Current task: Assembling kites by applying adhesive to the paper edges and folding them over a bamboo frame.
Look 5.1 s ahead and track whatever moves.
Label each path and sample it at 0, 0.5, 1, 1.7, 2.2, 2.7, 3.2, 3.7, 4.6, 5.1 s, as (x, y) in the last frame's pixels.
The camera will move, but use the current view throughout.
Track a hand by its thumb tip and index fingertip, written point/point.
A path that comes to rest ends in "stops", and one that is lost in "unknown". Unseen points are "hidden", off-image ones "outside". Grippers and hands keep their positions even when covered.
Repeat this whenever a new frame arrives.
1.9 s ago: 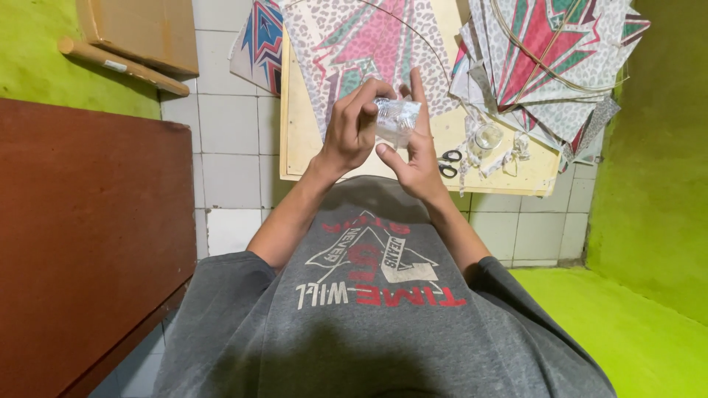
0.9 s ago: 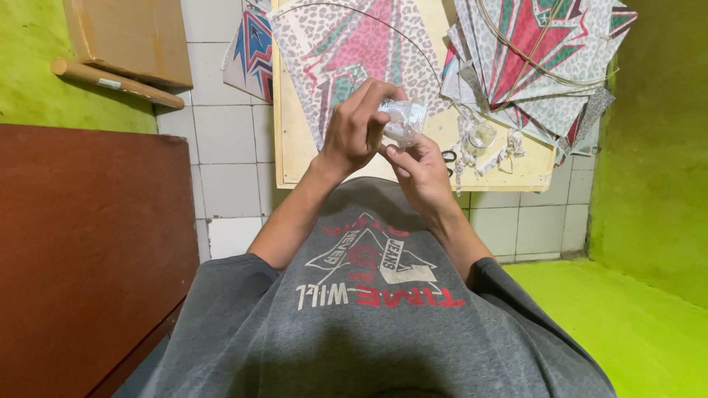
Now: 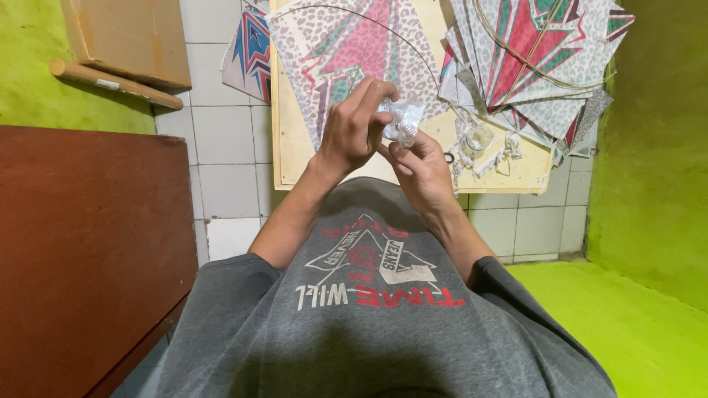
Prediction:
clear tape roll: (402, 122) (382, 115) (404, 128) (439, 143) (442, 135) stops
left hand: (392, 127)/(397, 97) (346, 117)/(378, 88) (370, 106)/(394, 111) (317, 158)/(316, 149) (317, 158)/(322, 157) (322, 160)/(323, 158) (311, 172)/(321, 159) (288, 140)/(300, 116) (268, 106)/(283, 73) (261, 74)/(269, 41)
right hand: (389, 144)/(386, 125) (403, 165)/(414, 121) (379, 159)/(442, 82) (424, 146)/(445, 113) (431, 132)/(448, 105) (423, 135)/(448, 105) (374, 143)/(386, 116) (320, 169)/(306, 145) stops

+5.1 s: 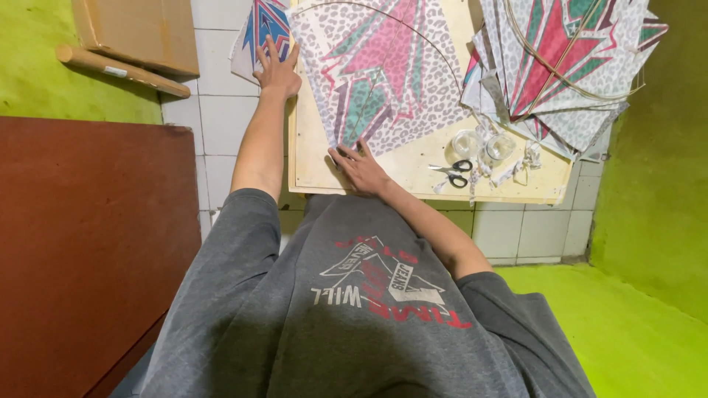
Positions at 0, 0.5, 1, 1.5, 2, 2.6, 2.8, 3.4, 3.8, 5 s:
leopard-print paper kite with bamboo frame: (378, 57) (378, 57) (383, 56) (381, 55) (376, 54) (366, 79) (367, 80) (367, 92) stops
left hand: (286, 78)/(296, 42) (290, 56)/(292, 20) (286, 47)/(281, 30) (291, 13)/(277, 6) (280, 17)/(278, 22) (267, 77)/(257, 77) (287, 115)/(273, 107) (349, 164)/(366, 146) (356, 164)/(363, 147) (358, 165)/(365, 146)
right hand: (343, 172)/(329, 149) (343, 168)/(329, 146) (348, 174)/(334, 151) (345, 179)/(330, 144) (346, 177)/(335, 145) (359, 153)/(353, 126) (362, 151)/(358, 124) (371, 129)/(367, 101) (393, 152)/(395, 126) (372, 178)/(365, 157)

